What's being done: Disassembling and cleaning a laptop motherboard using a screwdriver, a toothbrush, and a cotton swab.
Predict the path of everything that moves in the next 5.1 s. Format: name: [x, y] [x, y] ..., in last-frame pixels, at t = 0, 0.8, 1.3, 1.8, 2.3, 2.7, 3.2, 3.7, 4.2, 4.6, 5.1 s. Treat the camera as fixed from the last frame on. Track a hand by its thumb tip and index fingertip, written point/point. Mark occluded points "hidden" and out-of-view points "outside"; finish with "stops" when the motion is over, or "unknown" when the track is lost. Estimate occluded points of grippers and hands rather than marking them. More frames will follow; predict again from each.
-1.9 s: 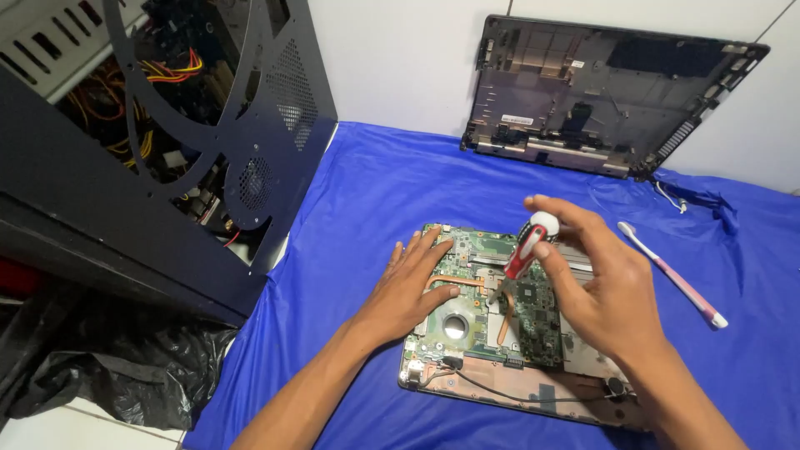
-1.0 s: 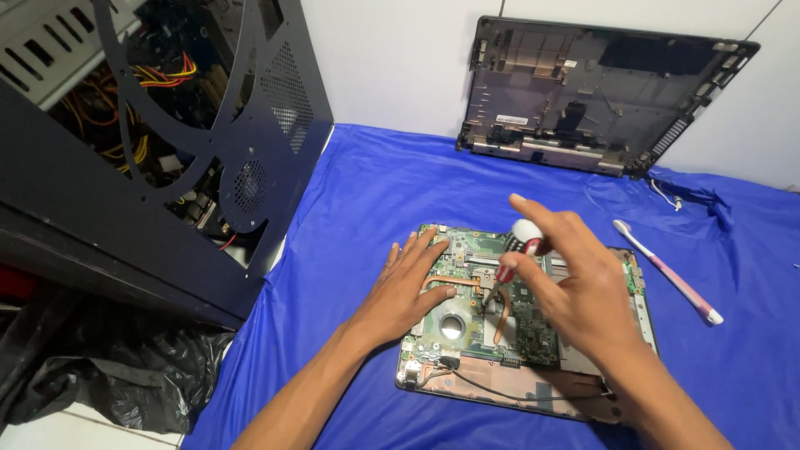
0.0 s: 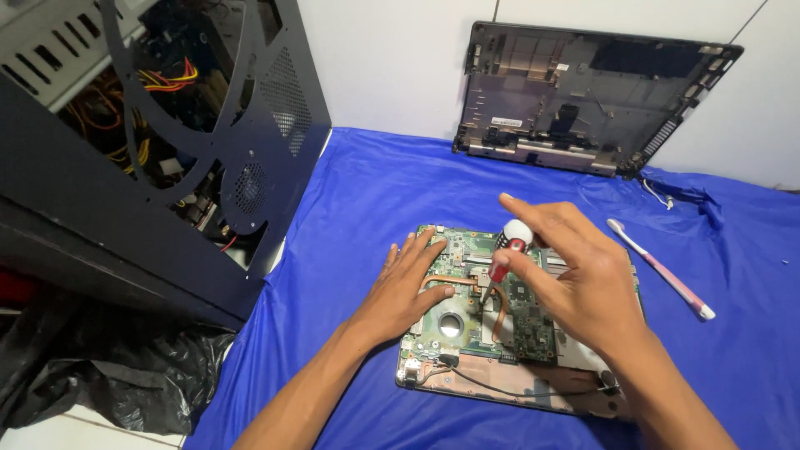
screwdriver with red and white flag-pattern handle: [500, 266] [440, 217] [507, 263] [529, 256] [518, 260] [515, 261] [515, 260] [502, 269] stops
left hand: [450, 288]/[445, 241] [449, 295]/[441, 238] [448, 288]/[439, 230] [446, 290]/[473, 275] stops
right hand: [498, 256]/[505, 198] [491, 241]/[465, 220] [493, 236]/[497, 186] [539, 222]/[549, 197] [523, 228]/[530, 210] [519, 230]/[528, 210] [518, 229]/[526, 209] [498, 264]/[497, 205] [503, 258]/[504, 197] [500, 258]/[498, 199] [496, 262]/[501, 194]

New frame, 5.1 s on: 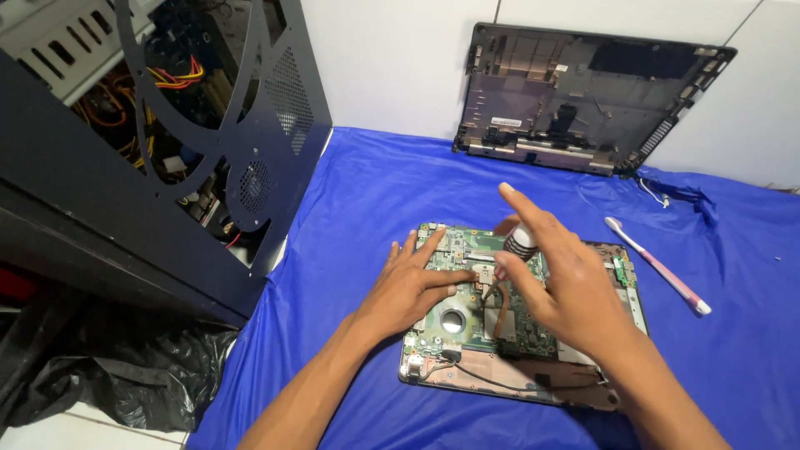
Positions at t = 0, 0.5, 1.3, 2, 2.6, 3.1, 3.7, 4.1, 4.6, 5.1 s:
screwdriver with red and white flag-pattern handle: [504, 266] [499, 260] [500, 253] [500, 254] [496, 258] [497, 259] [456, 221] [448, 219] [465, 232] [465, 230]
left hand: [451, 288]/[475, 275] [520, 248]/[510, 227] [484, 222]/[502, 213] [479, 227]/[497, 217] [517, 242]/[488, 215] [509, 233]/[501, 213] [446, 211]/[428, 176] [438, 208]/[419, 174] [464, 222]/[451, 189] [464, 220]/[454, 188]
right hand: [500, 258]/[505, 190] [493, 284]/[521, 195] [564, 288]/[573, 241] [563, 290]/[570, 243] [563, 288]/[570, 242] [564, 290]/[570, 243] [562, 292]/[564, 251] [514, 342]/[496, 304] [501, 367]/[493, 302] [501, 367]/[494, 302]

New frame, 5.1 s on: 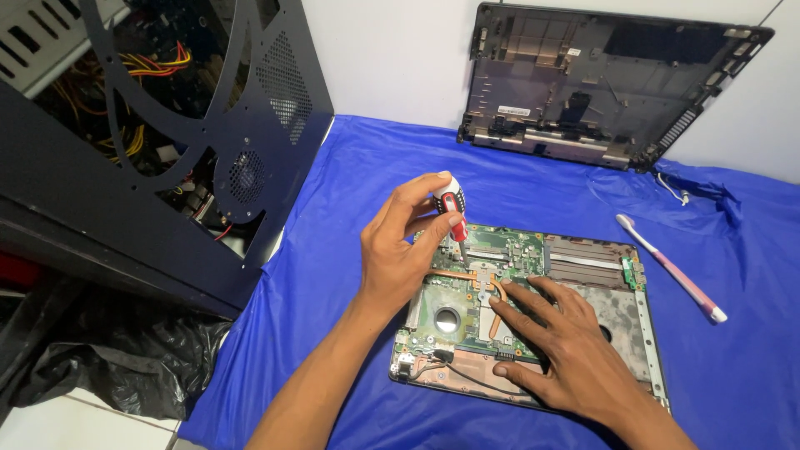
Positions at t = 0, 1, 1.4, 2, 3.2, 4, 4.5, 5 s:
screwdriver with red and white flag-pattern handle: [458, 228] [458, 228] [458, 228] [458, 228] [480, 222] [468, 223] stops
left hand: [458, 216]/[447, 182] [458, 217]/[446, 182] [456, 215]/[445, 181] [458, 215]/[445, 182] [479, 189]/[497, 169] [480, 180]/[486, 162] [465, 180]/[489, 165] [485, 178]/[482, 163]

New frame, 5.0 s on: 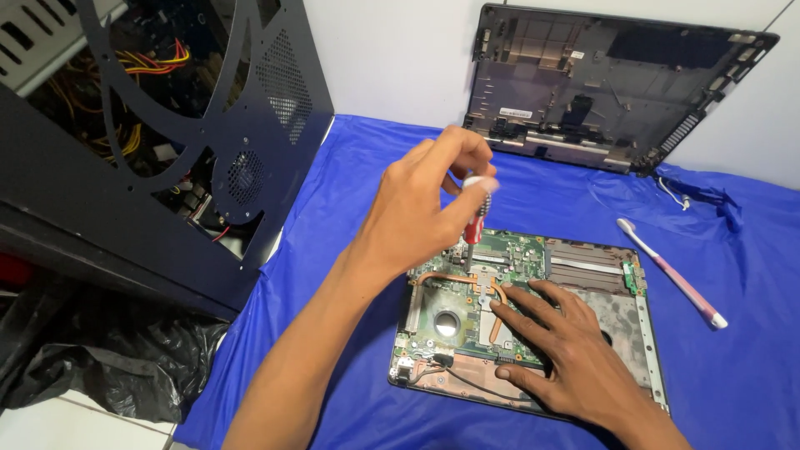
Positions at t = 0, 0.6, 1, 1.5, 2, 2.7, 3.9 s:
screwdriver with red and white flag-pattern handle: [474, 230] [474, 227] [475, 229] [474, 233] [473, 230] [503, 225] [528, 199]
left hand: [488, 183]/[486, 168] [482, 177]/[484, 175] [471, 195]/[489, 183] [500, 196]/[482, 187] [471, 185]/[485, 175] [505, 197]/[498, 194] [445, 257]/[435, 240]
right hand: [498, 370]/[492, 303] [499, 371]/[491, 302] [498, 371]/[491, 303] [499, 370]/[492, 302] [498, 369]/[492, 303] [498, 370]/[493, 304] [543, 207]/[541, 188]

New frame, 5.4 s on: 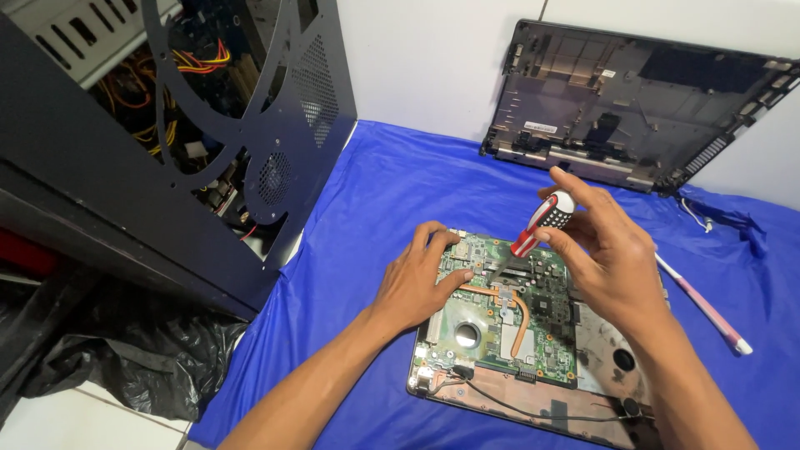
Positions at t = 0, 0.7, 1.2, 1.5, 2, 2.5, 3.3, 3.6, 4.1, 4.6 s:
screwdriver with red and white flag-pattern handle: [526, 241] [526, 240] [526, 242] [525, 243] [517, 248] [516, 245] [517, 246] [515, 242] [535, 237] [695, 364]
right hand: [545, 231]/[554, 173] [544, 231]/[555, 170] [543, 230]/[556, 171] [542, 231]/[555, 173] [537, 231]/[534, 178] [529, 234]/[540, 169] [536, 226]/[527, 168] [538, 225]/[525, 165] [545, 217]/[556, 166] [654, 332]/[660, 302]

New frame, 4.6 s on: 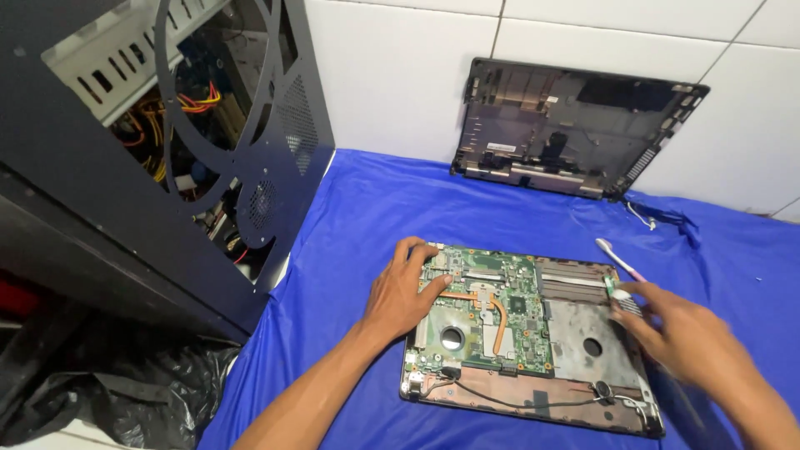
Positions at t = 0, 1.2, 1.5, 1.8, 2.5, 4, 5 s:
screwdriver with red and white flag-pattern handle: [652, 342] hidden hidden [667, 365] stops
pink and white toothbrush: [631, 271] [570, 345] [577, 340] [563, 348] [582, 316] [537, 299] [471, 298]
right hand: [616, 317]/[618, 291] [568, 341]/[581, 346] [574, 341]/[600, 349] [560, 349]/[579, 351] [590, 329]/[595, 316] [562, 321]/[556, 301] [486, 360]/[481, 303]

